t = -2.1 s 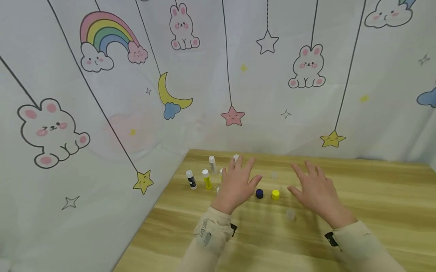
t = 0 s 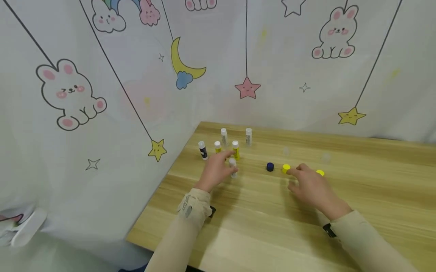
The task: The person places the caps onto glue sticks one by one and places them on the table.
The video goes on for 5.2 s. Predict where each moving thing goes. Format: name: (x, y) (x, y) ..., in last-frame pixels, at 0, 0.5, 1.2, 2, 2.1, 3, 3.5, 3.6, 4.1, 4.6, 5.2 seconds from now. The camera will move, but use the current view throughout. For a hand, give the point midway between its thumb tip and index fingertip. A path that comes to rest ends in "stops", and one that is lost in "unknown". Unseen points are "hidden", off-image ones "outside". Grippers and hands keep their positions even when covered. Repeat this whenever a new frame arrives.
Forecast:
white glue stick: (233, 167) (233, 167) (233, 166) (245, 159) (247, 159) (267, 155) (277, 151) (279, 151) (282, 150) (283, 152) (285, 154)
clear cap: hidden hidden hidden hidden hidden (315, 171) (323, 164) (324, 162) (326, 159) (323, 155) (315, 151)
left hand: (232, 161) (232, 162) (232, 169) (241, 163) (243, 163) (261, 157) (269, 155) (270, 154) (272, 154) (274, 155) (277, 157)
right hand: (283, 179) (283, 179) (292, 183) (294, 181) (295, 180) (304, 169) (312, 163) (313, 162) (314, 157) (313, 153) (307, 151)

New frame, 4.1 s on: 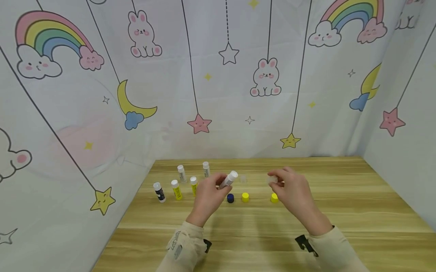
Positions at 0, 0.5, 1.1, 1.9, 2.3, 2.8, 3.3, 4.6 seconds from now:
white glue stick: (230, 179) (232, 180) (234, 182) (236, 184) stops
clear cap: (272, 180) (270, 177) (262, 174) (255, 177) (251, 178) (252, 179) stops
left hand: (227, 181) (229, 183) (232, 184) stops
right hand: (264, 179) (262, 176) (256, 174) (247, 177) (244, 178) stops

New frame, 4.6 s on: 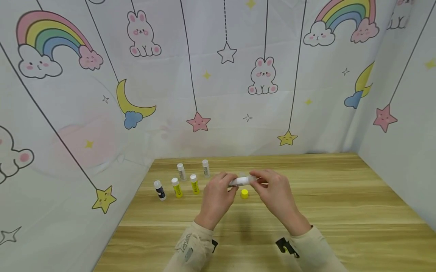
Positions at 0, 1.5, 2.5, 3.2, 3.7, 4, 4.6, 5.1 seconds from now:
white glue stick: (239, 181) (240, 182) (240, 182) (239, 185) (237, 185) (241, 181) (245, 180) (252, 182)
clear cap: (251, 179) (248, 179) (247, 181) (245, 183) (243, 183) (248, 179) (255, 176) (264, 178)
left hand: (234, 182) (236, 182) (236, 183) (231, 186) (227, 186) (234, 183) (230, 174) (213, 169)
right hand: (245, 177) (244, 177) (244, 178) (240, 181) (238, 181) (241, 176) (250, 173) (257, 175)

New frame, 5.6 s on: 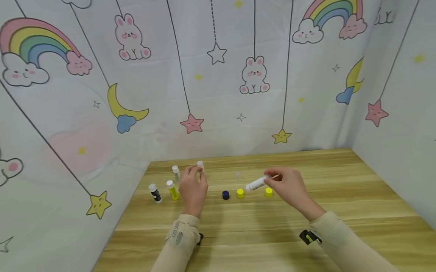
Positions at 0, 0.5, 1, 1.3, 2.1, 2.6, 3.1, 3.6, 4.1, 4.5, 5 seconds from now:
white glue stick: (256, 184) (263, 187) (272, 189) (278, 191) (294, 189) (303, 188) (315, 186) (325, 184) (333, 184) (339, 185) (339, 186)
clear cap: (266, 179) (271, 182) (280, 184) (286, 185) (301, 183) (310, 181) (322, 180) (331, 178) (339, 178) (344, 178) (342, 178)
yellow glue stick: (189, 185) (189, 185) (189, 185) (189, 185) (189, 185) (189, 185) (189, 183) (190, 182) (192, 178) (196, 175) (203, 171)
left hand: (200, 170) (197, 169) (196, 169) (194, 170) (189, 172) (188, 181) (187, 183) (189, 182) (192, 177) (195, 174) (201, 170)
right hand: (259, 177) (266, 179) (273, 182) (279, 182) (292, 181) (301, 179) (312, 177) (321, 175) (330, 174) stops

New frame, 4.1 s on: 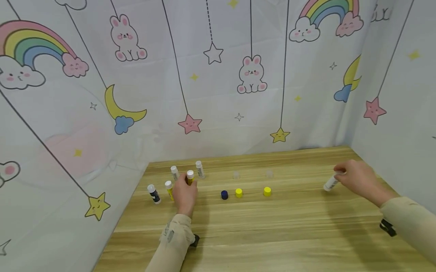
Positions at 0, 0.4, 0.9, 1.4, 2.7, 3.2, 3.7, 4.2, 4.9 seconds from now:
yellow glue stick: (189, 178) (194, 175) (200, 172) (202, 171) (206, 170) (206, 169) (206, 167) stops
left hand: (190, 177) (193, 174) (199, 170) (201, 170) (204, 168) (205, 167) (205, 166) (203, 165) (202, 164)
right hand: (328, 173) (333, 171) (331, 172) (329, 171) (299, 168) (279, 175) (264, 181) (257, 187) (257, 189)

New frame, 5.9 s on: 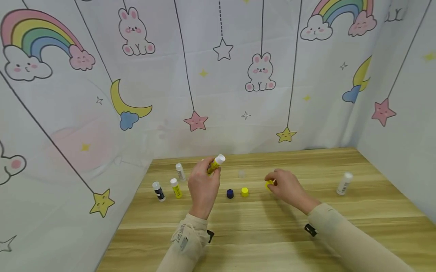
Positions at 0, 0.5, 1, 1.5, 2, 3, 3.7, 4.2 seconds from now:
yellow glue stick: (216, 164) (219, 164) (221, 164) (222, 165) (227, 168) (231, 170) stops
yellow cap: (270, 183) (267, 181) (266, 179) (265, 177) (263, 174) (258, 169) (255, 167) (253, 167)
left hand: (214, 162) (217, 162) (219, 163) (222, 163) (225, 166) (228, 169) stops
right hand: (262, 183) (260, 180) (259, 178) (259, 175) (257, 171) (254, 167) (250, 165) (249, 164)

